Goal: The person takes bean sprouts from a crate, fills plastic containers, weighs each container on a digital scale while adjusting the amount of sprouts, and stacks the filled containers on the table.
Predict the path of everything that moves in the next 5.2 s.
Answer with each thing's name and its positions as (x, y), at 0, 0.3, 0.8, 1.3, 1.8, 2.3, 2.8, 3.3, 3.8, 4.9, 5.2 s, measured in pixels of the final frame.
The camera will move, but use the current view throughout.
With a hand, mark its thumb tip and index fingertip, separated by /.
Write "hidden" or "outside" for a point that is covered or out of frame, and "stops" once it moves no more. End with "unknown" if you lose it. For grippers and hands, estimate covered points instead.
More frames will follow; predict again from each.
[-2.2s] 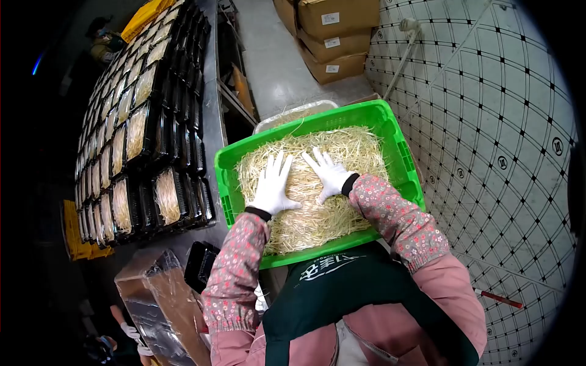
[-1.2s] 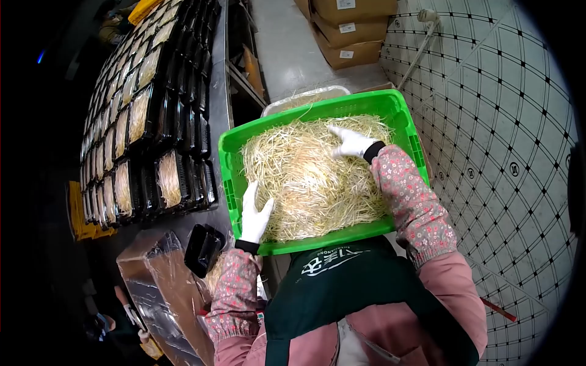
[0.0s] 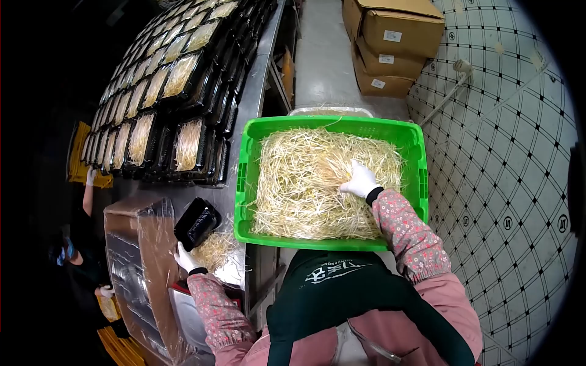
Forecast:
black plastic tray: (196, 222) (198, 221) (173, 250) (172, 317) (182, 324) (180, 321) (183, 318) (183, 318) (183, 318) (177, 319) (180, 315)
handful of bean sprouts: (336, 171) (348, 170) (286, 175) (176, 307) (187, 314) (184, 314) (184, 317) (184, 317) (184, 317) (178, 318) (178, 319)
left hand: (177, 239)/(173, 244) (188, 238)/(187, 243) (164, 261)/(156, 261) (174, 317)/(163, 312) (184, 327)/(170, 323) (183, 323)/(171, 321) (171, 350)/(162, 349) (179, 349)/(169, 347) (186, 336)/(170, 338) (189, 319)/(169, 316) (186, 314)/(174, 311)
right hand: (341, 190)/(354, 160) (358, 182)/(359, 146) (303, 183)/(288, 148) (174, 313)/(164, 309) (191, 327)/(177, 321) (176, 302)/(176, 300) (164, 271)/(162, 266) (174, 324)/(158, 320) (160, 290)/(158, 286) (181, 326)/(168, 314) (182, 322)/(170, 308)

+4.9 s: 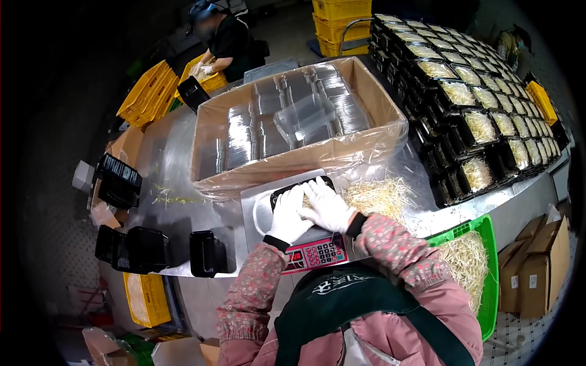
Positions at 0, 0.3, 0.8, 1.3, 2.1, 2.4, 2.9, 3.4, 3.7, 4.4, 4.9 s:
clear plastic lid: hidden hidden hidden hidden hidden hidden hidden hidden hidden (297, 116) (291, 149)
left hand: (313, 216)/(305, 188) (310, 207)/(304, 188) (279, 211)/(271, 192) (312, 211)/(307, 189) (270, 219)/(261, 201) (310, 202)/(309, 187) (310, 201)/(309, 186) (290, 198)/(290, 186) (312, 205)/(308, 188) (317, 201)/(312, 186) (206, 180)/(226, 165)
right hand: (302, 210)/(305, 185) (302, 206)/(308, 182) (336, 203)/(346, 163) (347, 185)/(349, 184) (328, 186)/(323, 170) (311, 206)/(310, 191) (332, 220)/(333, 214) (360, 195)/(357, 192) (320, 220)/(325, 218) (309, 124)/(310, 123) (307, 155)/(298, 153)

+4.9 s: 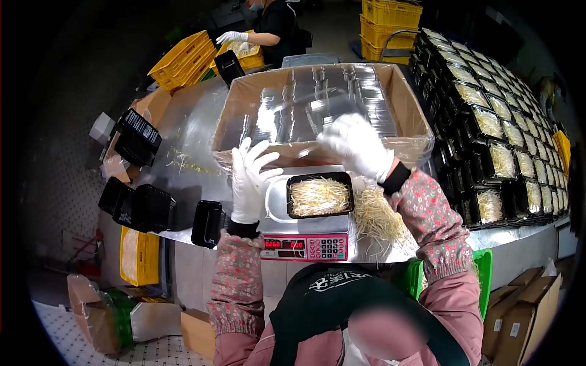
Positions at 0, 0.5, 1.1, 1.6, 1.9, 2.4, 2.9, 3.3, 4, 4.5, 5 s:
black plastic tray: (320, 195) (318, 197) (320, 197) (322, 194) (336, 185) (383, 184) (454, 226) (497, 202) stops
handful of bean sprouts: (320, 196) (318, 198) (320, 197) (322, 194) (337, 185) (384, 184) (454, 226) (498, 201) stops
clear plastic lid: (320, 137) (320, 192) (320, 195) (321, 193) (335, 184) (381, 183) (455, 225) (498, 201) stops
black plastic tray: (207, 223) (207, 223) (207, 223) (207, 223) (207, 223) (207, 223) (207, 223) (207, 223) (207, 223) (207, 221) (192, 195)
left hand: (231, 150)/(253, 139) (292, 201)/(289, 184) (291, 185)/(294, 178) (297, 218)/(295, 216) (311, 207)/(308, 205) (351, 196)/(349, 193) (409, 211)/(410, 195) (369, 195)/(370, 184) (379, 243)/(386, 224) (215, 233)/(214, 233) (197, 207)/(197, 211)
right hand: (335, 147)/(327, 142) (351, 179)/(354, 154) (340, 173)/(342, 176) (352, 206)/(357, 204) (365, 206)/(363, 205) (405, 228)/(402, 225) (472, 227)/(474, 222) (509, 213)/(502, 216) (427, 209)/(424, 205) (368, 202)/(363, 198) (256, 239)/(251, 217)

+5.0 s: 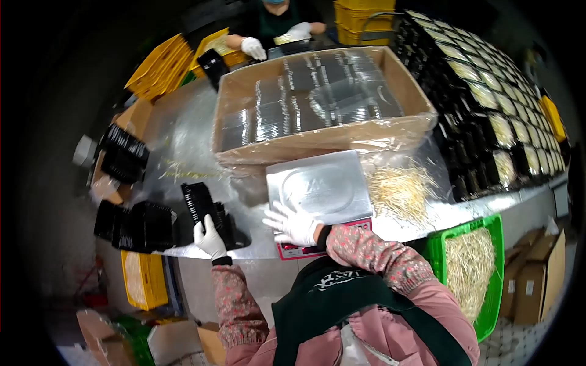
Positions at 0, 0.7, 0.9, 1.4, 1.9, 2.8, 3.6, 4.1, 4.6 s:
black plastic tray: (199, 205) (431, 166) (422, 172) stops
large clump of bean sprouts: hidden (465, 263) (465, 263) (465, 263) (462, 268) (474, 272) (482, 301) (473, 312) (488, 318)
left hand: (207, 216)/(207, 221) (416, 184)/(420, 179) (410, 182)/(413, 177) (467, 257)/(466, 239) (450, 245)/(439, 243) (469, 256)/(456, 252) (479, 291)/(475, 280) (470, 298)/(464, 272) (480, 297)/(470, 303)
right hand: (280, 240)/(270, 218) (366, 261)/(371, 241) (403, 284)/(409, 271) (487, 299)/(492, 297) (487, 265)/(492, 268) (488, 281)/(481, 281) (480, 315)/(481, 310) (478, 319)/(476, 321) (487, 331)/(496, 323)

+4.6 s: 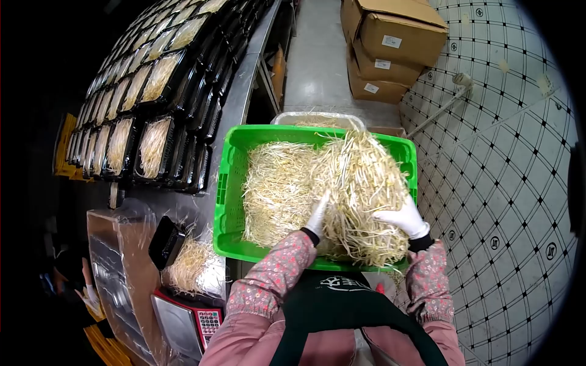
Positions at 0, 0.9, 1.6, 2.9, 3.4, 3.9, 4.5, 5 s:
large clump of bean sprouts: (362, 194) (342, 198) (354, 194) (364, 188) stops
left hand: (327, 191)/(340, 195) (279, 206)/(273, 204) (335, 199)/(333, 193) (255, 209)/(250, 194) (258, 197)/(253, 195) (258, 212)/(267, 212) (274, 218)/(272, 176) (266, 218)/(259, 203)
right hand: (375, 217)/(382, 178) (359, 184)/(372, 164) (357, 202)/(383, 174) (305, 211)/(327, 186) (306, 199)/(334, 188) (265, 197)/(279, 168) (302, 219)/(281, 180) (302, 191)/(287, 169)

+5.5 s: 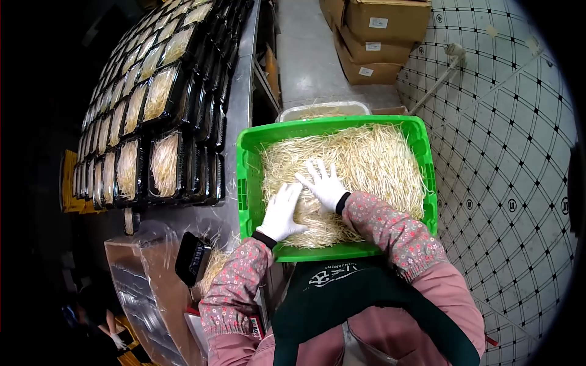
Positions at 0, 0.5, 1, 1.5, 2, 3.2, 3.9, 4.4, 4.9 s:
black plastic tray: (192, 258) (192, 258) (192, 258) (192, 258) (192, 258) (193, 265) (179, 282) (186, 275) (198, 277)
left hand: (305, 229)/(299, 185) (309, 201)/(296, 188) (301, 220)/(304, 192) (241, 237)/(238, 228) (180, 280)/(167, 286) (184, 283)/(184, 284) (175, 310)/(175, 305) (181, 304)/(176, 298) (191, 305)/(188, 298)
right hand: (322, 211)/(298, 173) (332, 181)/(322, 171) (315, 191)/(316, 164) (304, 220)/(308, 173) (318, 195)/(314, 153) (314, 221)/(308, 216) (340, 89)/(338, 81) (310, 191)/(308, 156) (322, 214)/(308, 203)

